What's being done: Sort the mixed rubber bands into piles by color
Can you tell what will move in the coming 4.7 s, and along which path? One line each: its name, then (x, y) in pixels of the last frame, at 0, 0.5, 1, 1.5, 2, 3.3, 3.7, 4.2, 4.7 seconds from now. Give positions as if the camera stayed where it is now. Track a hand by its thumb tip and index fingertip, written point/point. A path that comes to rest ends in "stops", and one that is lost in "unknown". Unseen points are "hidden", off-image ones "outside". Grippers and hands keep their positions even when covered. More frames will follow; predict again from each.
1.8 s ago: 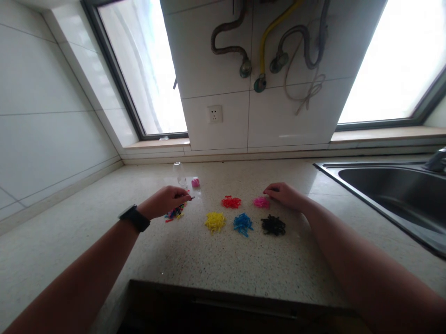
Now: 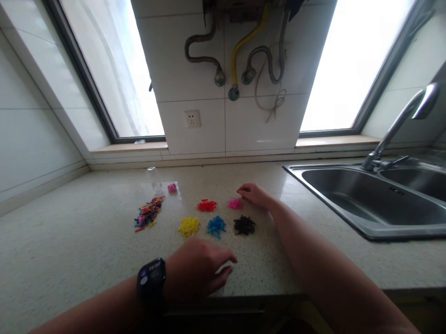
yellow rubber band: hidden hidden hidden hidden (152, 224) (151, 225) (151, 227) (191, 200) (203, 198)
left hand: (228, 270)/(234, 265) (210, 307)/(223, 303) (208, 312)/(218, 310) (214, 318)/(216, 310) (217, 322)/(216, 310) (217, 322)/(215, 310) (216, 321)/(216, 309) (217, 317)/(208, 310) (215, 317)/(211, 311)
right hand: (238, 192)/(237, 195) (240, 191)/(239, 193) (241, 187)/(240, 190) (203, 200)/(203, 198) (159, 224)/(159, 221) (158, 228)/(158, 226) (157, 226)/(158, 226) (193, 198)/(194, 202) (205, 199)/(207, 198)

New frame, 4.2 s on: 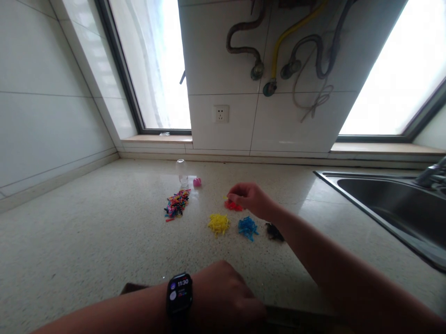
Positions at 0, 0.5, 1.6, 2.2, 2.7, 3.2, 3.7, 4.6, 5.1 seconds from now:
yellow rubber band: (226, 199) (239, 198) (219, 220) hidden hidden hidden hidden hidden hidden
red rubber band: hidden hidden hidden hidden hidden hidden hidden (179, 199) (212, 199)
left hand: (261, 330)/(248, 318) (260, 329)/(253, 321) (257, 330)/(250, 321) (256, 331)/(256, 325) (250, 322)/(260, 322) (189, 201)/(189, 201) (177, 202)/(174, 202) (181, 200)/(178, 201) (216, 204)/(210, 208)
right hand: (228, 197)/(227, 200) (241, 199)/(241, 198) (235, 218)/(219, 221) (276, 189)/(263, 192) (287, 197)/(278, 195) (288, 199)/(279, 197) stops

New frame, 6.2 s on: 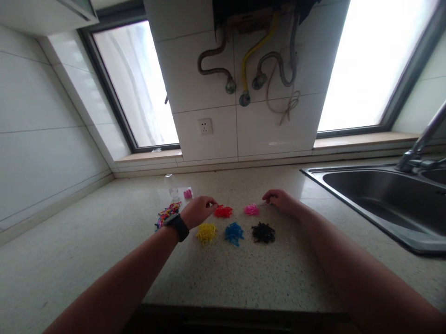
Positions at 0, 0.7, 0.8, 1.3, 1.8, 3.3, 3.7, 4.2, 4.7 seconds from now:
black rubber band: hidden hidden hidden hidden hidden (249, 203) (260, 214) (262, 225) hidden
left hand: (218, 206)/(218, 209) (235, 305)/(244, 308) (233, 307)/(242, 309) (232, 312)/(240, 312) (235, 322)/(238, 317) (231, 314)/(239, 315) (230, 309)/(240, 315) (230, 312)/(239, 317) (231, 309)/(240, 313)
right hand: (271, 200)/(263, 200) (271, 202)/(263, 202) (270, 203)/(263, 203) (232, 200)/(229, 200) (170, 227)/(175, 227) (250, 202)/(248, 203) (263, 214)/(260, 214) (271, 225)/(263, 224) (264, 201)/(262, 203)

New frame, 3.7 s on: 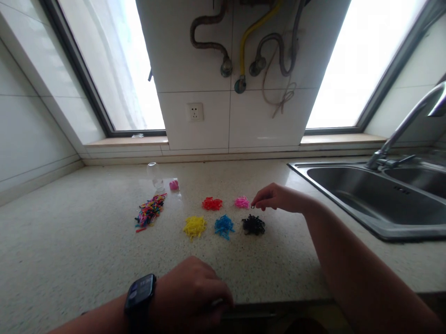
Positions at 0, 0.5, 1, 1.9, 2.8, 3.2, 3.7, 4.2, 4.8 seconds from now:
black rubber band: (252, 207) (253, 217) hidden hidden hidden hidden hidden hidden hidden
red rubber band: hidden hidden hidden hidden (161, 196) (182, 196) (196, 195) (209, 198) hidden
left hand: (221, 307)/(232, 311) (221, 309)/(230, 313) (222, 306)/(231, 309) (152, 202)/(152, 203) (160, 198)/(159, 200) (181, 198)/(181, 204) (195, 198)/(195, 204) (208, 197)/(207, 199) (197, 221)/(200, 226)
right hand: (256, 207)/(251, 207) (263, 217)/(254, 216) (255, 193)/(253, 195) stops

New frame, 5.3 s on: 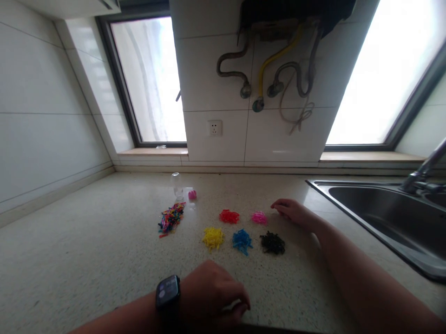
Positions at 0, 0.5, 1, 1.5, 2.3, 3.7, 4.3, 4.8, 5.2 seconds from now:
black rubber band: hidden hidden hidden hidden (234, 198) (255, 209) (260, 218) (271, 234) hidden
left hand: (240, 313)/(248, 313) (241, 318)/(246, 316) (242, 321)/(245, 319) (243, 324)/(244, 320) (239, 322)/(244, 320) (239, 319)/(245, 321) stops
right hand: (274, 207)/(271, 209) (257, 200)/(253, 200) (196, 210)/(194, 209) (183, 213)/(184, 211) (237, 199)/(236, 201) (257, 207)/(257, 216) (260, 215)/(262, 222) (272, 235)/(280, 241) (268, 217)/(282, 226)

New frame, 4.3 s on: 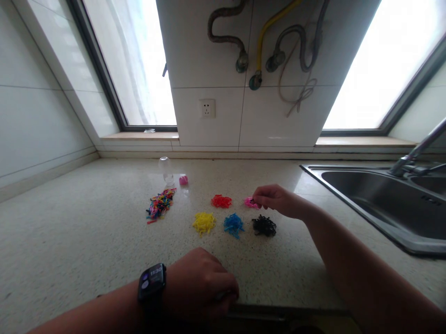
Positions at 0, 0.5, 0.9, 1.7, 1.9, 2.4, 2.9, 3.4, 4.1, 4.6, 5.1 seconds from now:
black rubber band: (253, 201) (264, 217) hidden hidden hidden hidden hidden hidden hidden hidden hidden
right hand: (253, 198)/(256, 206) (265, 218)/(273, 224) (261, 201)/(275, 209) (270, 187)/(279, 196) stops

